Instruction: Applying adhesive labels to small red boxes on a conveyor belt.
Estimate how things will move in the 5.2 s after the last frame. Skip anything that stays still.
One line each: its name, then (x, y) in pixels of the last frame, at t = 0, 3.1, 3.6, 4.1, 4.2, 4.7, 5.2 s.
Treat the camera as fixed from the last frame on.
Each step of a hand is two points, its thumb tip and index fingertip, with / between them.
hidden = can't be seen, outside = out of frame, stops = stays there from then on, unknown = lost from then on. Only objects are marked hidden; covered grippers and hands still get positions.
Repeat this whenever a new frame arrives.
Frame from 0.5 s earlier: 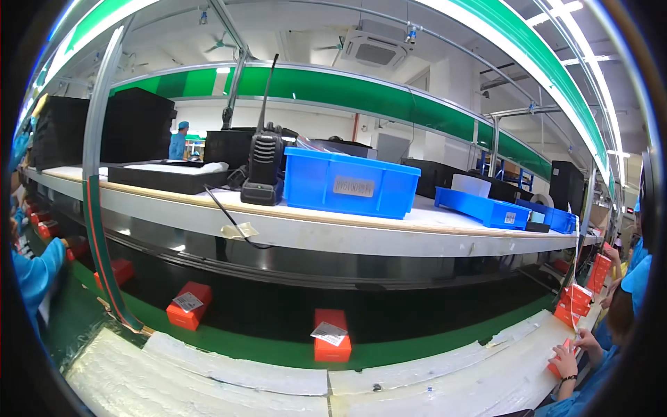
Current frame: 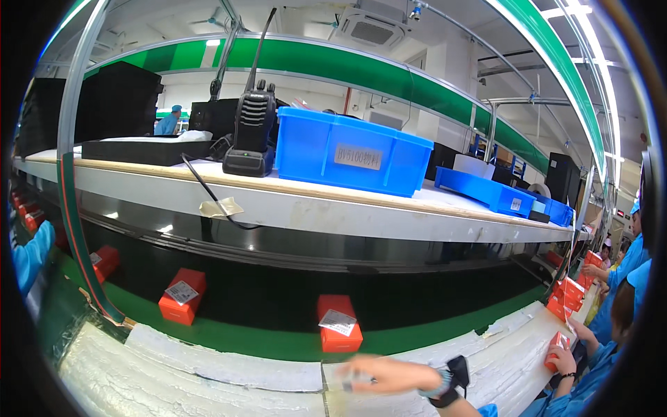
white barcode label: (337, 322) (337, 322) (337, 322) (337, 322) (337, 322) outside outside

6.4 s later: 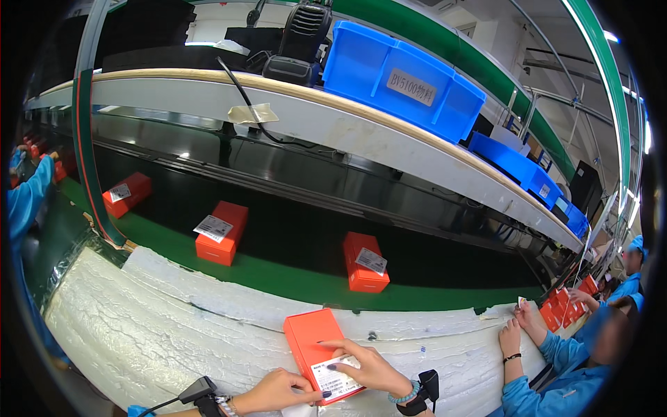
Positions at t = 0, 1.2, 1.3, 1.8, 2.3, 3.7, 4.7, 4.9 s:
small red box: (366, 263) (389, 265) (391, 263) (345, 340) (320, 362) (320, 362) (451, 337) (532, 361)
white barcode label: (339, 377) (491, 328) (491, 328) (491, 328) (491, 328) hidden hidden hidden
white barcode label: (371, 261) (397, 264) (399, 264) (354, 343) (310, 381) (336, 387) (458, 352) (487, 340)
white label backing papers: (299, 411) (272, 380) (270, 377) (278, 380) (275, 384) (278, 415) (249, 381) (251, 385)
left hand: (319, 399)/(311, 401) (274, 379)/(275, 386) (279, 380)/(285, 377) (289, 365)/(296, 363) (290, 360)/(298, 358) (319, 405)/(316, 411) (276, 346)/(274, 370) (278, 351)/(282, 369)
right hand: (335, 366)/(324, 343) (388, 296)/(403, 272) (384, 286)/(401, 264) (336, 376)/(350, 349) (315, 378)/(305, 354) (331, 373)/(318, 350) (417, 343)/(415, 331) (377, 313)/(385, 288)

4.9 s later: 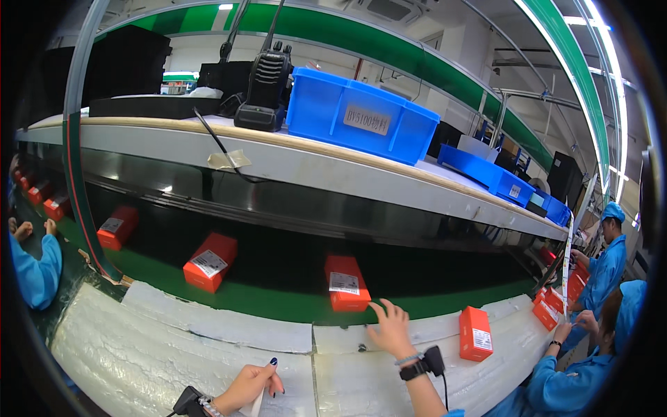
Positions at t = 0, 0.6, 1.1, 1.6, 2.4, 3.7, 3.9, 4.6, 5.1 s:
small red box: (346, 283) (331, 339) (484, 336) stops
small red box: (211, 262) (211, 262) (211, 262) (211, 262) (211, 262) (311, 279) (320, 277) (323, 372) (326, 374)
white barcode label: (344, 283) (326, 340) (301, 397) (353, 369) (335, 393) (494, 342) stops
white barcode label: (208, 263) (208, 263) (208, 263) (208, 263) (208, 263) (312, 280) (322, 280) (313, 394) (306, 370)
white label backing papers: (254, 403) (274, 401) (274, 404) (272, 396) outside (287, 404) (292, 404) (287, 411) (256, 399)
left hand: (276, 371)/(282, 387) (285, 372)/(290, 377) (290, 377)/(300, 378) (274, 365)/(277, 367) (318, 412)/(310, 416) (285, 377)/(294, 386) (292, 380)/(296, 384) (301, 384)/(304, 383) (273, 365)/(282, 367)
right hand: (369, 328)/(373, 304) (326, 368)/(339, 340) (303, 398)/(298, 367) (365, 362)/(364, 338) (333, 384)/(318, 362) (303, 304)/(324, 284) (304, 295)/(325, 287) (331, 411)/(327, 380) (339, 372)/(338, 360)

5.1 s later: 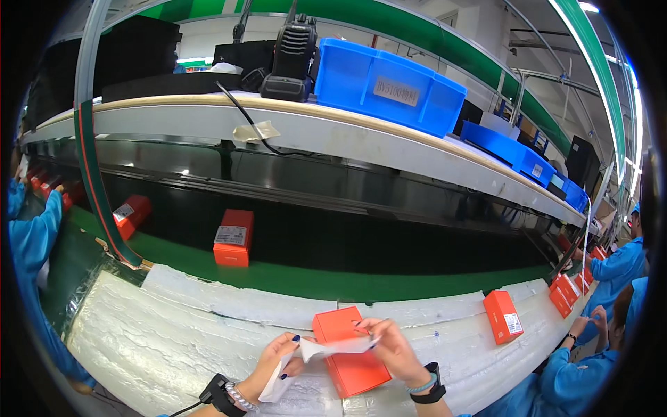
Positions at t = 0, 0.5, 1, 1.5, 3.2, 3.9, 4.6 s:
small red box: (233, 238) (233, 238) (233, 238) (233, 238) (323, 245) (350, 351) (353, 351)
white barcode label: (344, 346) (365, 364) (362, 364) (361, 366) (506, 329) hidden hidden
white barcode label: (230, 235) (230, 235) (230, 235) (230, 235) (325, 248) (346, 366) (380, 337)
white label backing papers: (279, 379) (313, 409) (314, 410) (314, 409) hidden (313, 396) (287, 373)
left hand: (297, 343)/(306, 345) (339, 384)/(335, 384) (341, 389)/(337, 390) (344, 388)/(339, 391) (335, 378)/(335, 392) (328, 361)/(332, 363) (291, 338)/(301, 344)
right hand: (364, 349)/(364, 337) (359, 359)/(349, 334) (356, 359)/(346, 337) (356, 360)/(345, 342) (312, 271)/(330, 255) (357, 388)/(359, 357) (387, 348)/(385, 320)

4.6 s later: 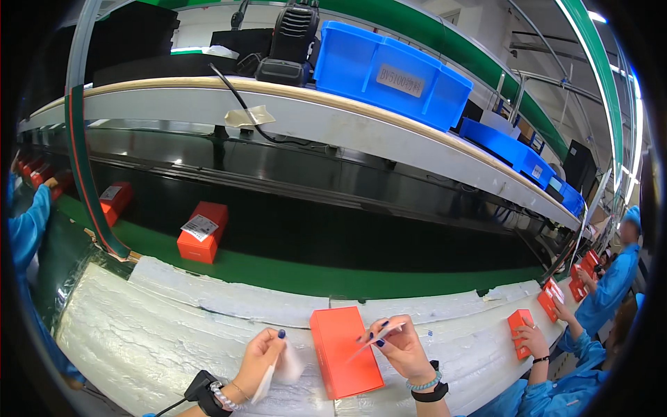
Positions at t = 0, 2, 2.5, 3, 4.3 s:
small red box: (346, 351) (346, 351) (349, 348) (535, 326) (535, 326)
white barcode label: (375, 339) (347, 370) (436, 357) (494, 337) (494, 337)
white label backing papers: (277, 372) hidden (286, 393) (281, 391) (297, 368)
left hand: (281, 335)/(291, 342) (324, 392)/(335, 381) (295, 351)/(305, 348) (292, 346)/(305, 351) (282, 338)/(299, 347)
right hand: (380, 348)/(379, 320) (346, 370)/(333, 350) (327, 373)/(319, 356) (407, 337)/(408, 323) (305, 371)/(308, 359)

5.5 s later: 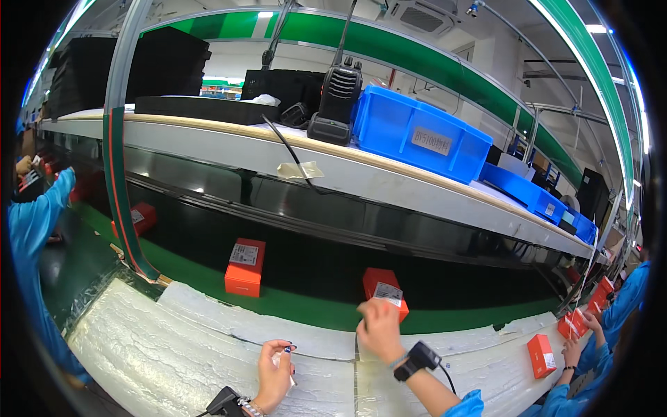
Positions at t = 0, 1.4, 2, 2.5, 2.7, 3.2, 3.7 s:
white barcode label: (388, 294) (355, 392) (367, 385) (395, 392) (389, 394) stops
white label backing papers: (283, 367) (305, 409) (302, 388) (302, 380) (310, 393) outside outside
left hand: (288, 351)/(286, 345) (327, 379)/(332, 382) (301, 365)/(315, 371) (310, 381)/(297, 355) (320, 399)/(321, 377) outside outside
right hand: (363, 322)/(362, 307) (348, 400)/(339, 380) (358, 402)/(343, 387) (377, 395)/(369, 365) (371, 395)/(364, 368) (368, 397)/(362, 370) (370, 396)/(361, 373)

